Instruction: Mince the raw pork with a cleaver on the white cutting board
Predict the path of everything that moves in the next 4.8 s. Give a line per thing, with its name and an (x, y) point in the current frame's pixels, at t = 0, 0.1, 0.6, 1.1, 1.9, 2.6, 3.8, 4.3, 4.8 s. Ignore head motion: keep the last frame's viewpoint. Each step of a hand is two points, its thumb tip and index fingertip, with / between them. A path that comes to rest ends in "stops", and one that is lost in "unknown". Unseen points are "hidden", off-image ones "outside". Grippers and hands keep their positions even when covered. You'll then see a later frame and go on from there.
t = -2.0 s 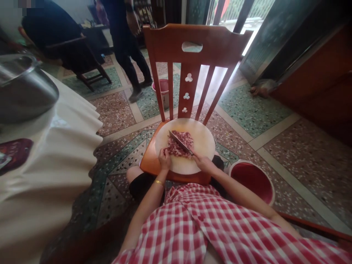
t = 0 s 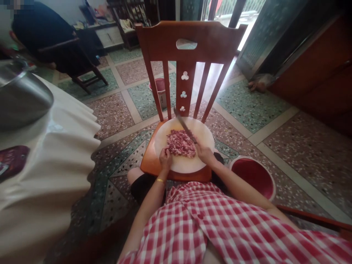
steel cleaver: (185, 127) (187, 137) (186, 132) (184, 116) (181, 117) (207, 136) (184, 138) (181, 141) (180, 137)
right hand: (197, 146)/(195, 136) (197, 147)/(194, 139) (198, 146)/(195, 138) (201, 145)/(200, 134) (199, 143)/(195, 135) (216, 148)/(212, 150) (195, 150)/(191, 143) stops

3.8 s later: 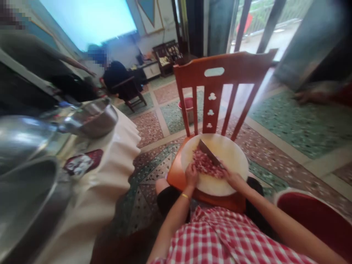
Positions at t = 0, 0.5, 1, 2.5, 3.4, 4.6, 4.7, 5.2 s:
steel cleaver: (210, 154) (207, 157) (206, 153) (216, 146) (207, 156) (204, 153) (196, 140) (196, 140)
right hand: (222, 168)/(218, 160) (221, 168)/(216, 158) (221, 167)/(216, 158) (233, 164)/(229, 163) (227, 154)/(224, 151) (218, 171)/(213, 161) (216, 170)/(212, 157) (214, 171)/(211, 159)

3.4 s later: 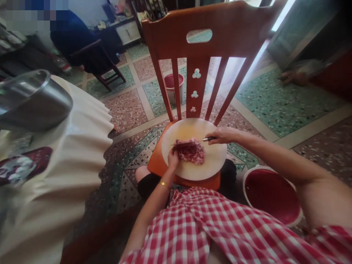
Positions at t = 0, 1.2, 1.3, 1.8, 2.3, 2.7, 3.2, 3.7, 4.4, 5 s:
steel cleaver: (188, 145) (184, 144) (175, 131) (176, 129) (181, 147) (186, 144) (193, 143) (189, 138) (195, 143) (192, 127)
left hand: (176, 151)/(177, 147) (173, 157)/(176, 154) (172, 156)/(175, 154) (172, 157)/(175, 155) (173, 157)/(175, 155) (173, 156)/(176, 155) (174, 156)/(176, 155) (174, 156)/(177, 155) (178, 156)/(180, 154) (178, 157)/(181, 155)
right hand: (209, 144)/(206, 140) (197, 162)/(194, 151) (195, 162)/(192, 149) (194, 162)/(191, 150) (196, 162)/(193, 151) (198, 162)/(196, 150) (204, 158)/(201, 147) (203, 158)/(201, 146) (207, 156)/(205, 146) (208, 153)/(206, 141)

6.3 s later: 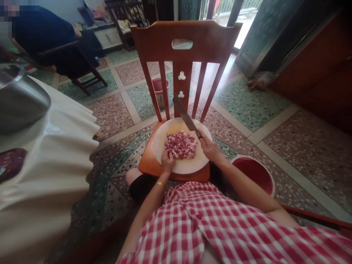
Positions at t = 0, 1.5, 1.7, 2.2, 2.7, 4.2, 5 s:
steel cleaver: (185, 116) (190, 132) (205, 142) (186, 135) (176, 105) (176, 140) (180, 140)
right hand: (200, 142)/(198, 132) (206, 147)/(203, 142) (216, 161)/(214, 156) (196, 151)/(194, 146) (195, 145)/(193, 133) (188, 151)/(184, 143) (193, 152)/(189, 144)

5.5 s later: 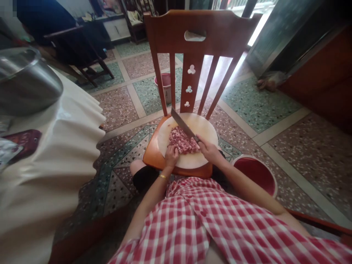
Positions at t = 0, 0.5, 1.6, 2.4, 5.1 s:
steel cleaver: (184, 125) (192, 131) hidden (186, 118) hidden
left hand: (176, 149)/(178, 148) (175, 149)/(177, 147) (179, 136)/(180, 132) (176, 132)/(178, 127) (171, 147)/(174, 146)
right hand: (200, 144)/(196, 136) (208, 151)/(204, 145) unknown

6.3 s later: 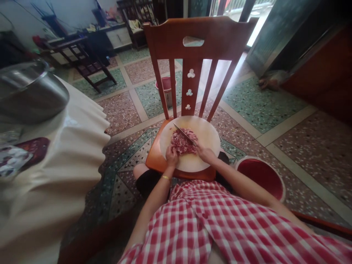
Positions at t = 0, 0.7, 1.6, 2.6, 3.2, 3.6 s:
steel cleaver: (185, 135) (182, 117) (207, 137) (186, 100) (183, 137) (179, 137)
left hand: (173, 149)/(176, 148) (174, 149)/(176, 148) (173, 127)/(174, 127) (171, 148)/(173, 146) stops
right hand: (197, 146)/(195, 138) (200, 143)/(197, 133) (219, 152)/(216, 151) (203, 144)/(203, 129) (196, 150)/(193, 141) (194, 151)/(191, 142)

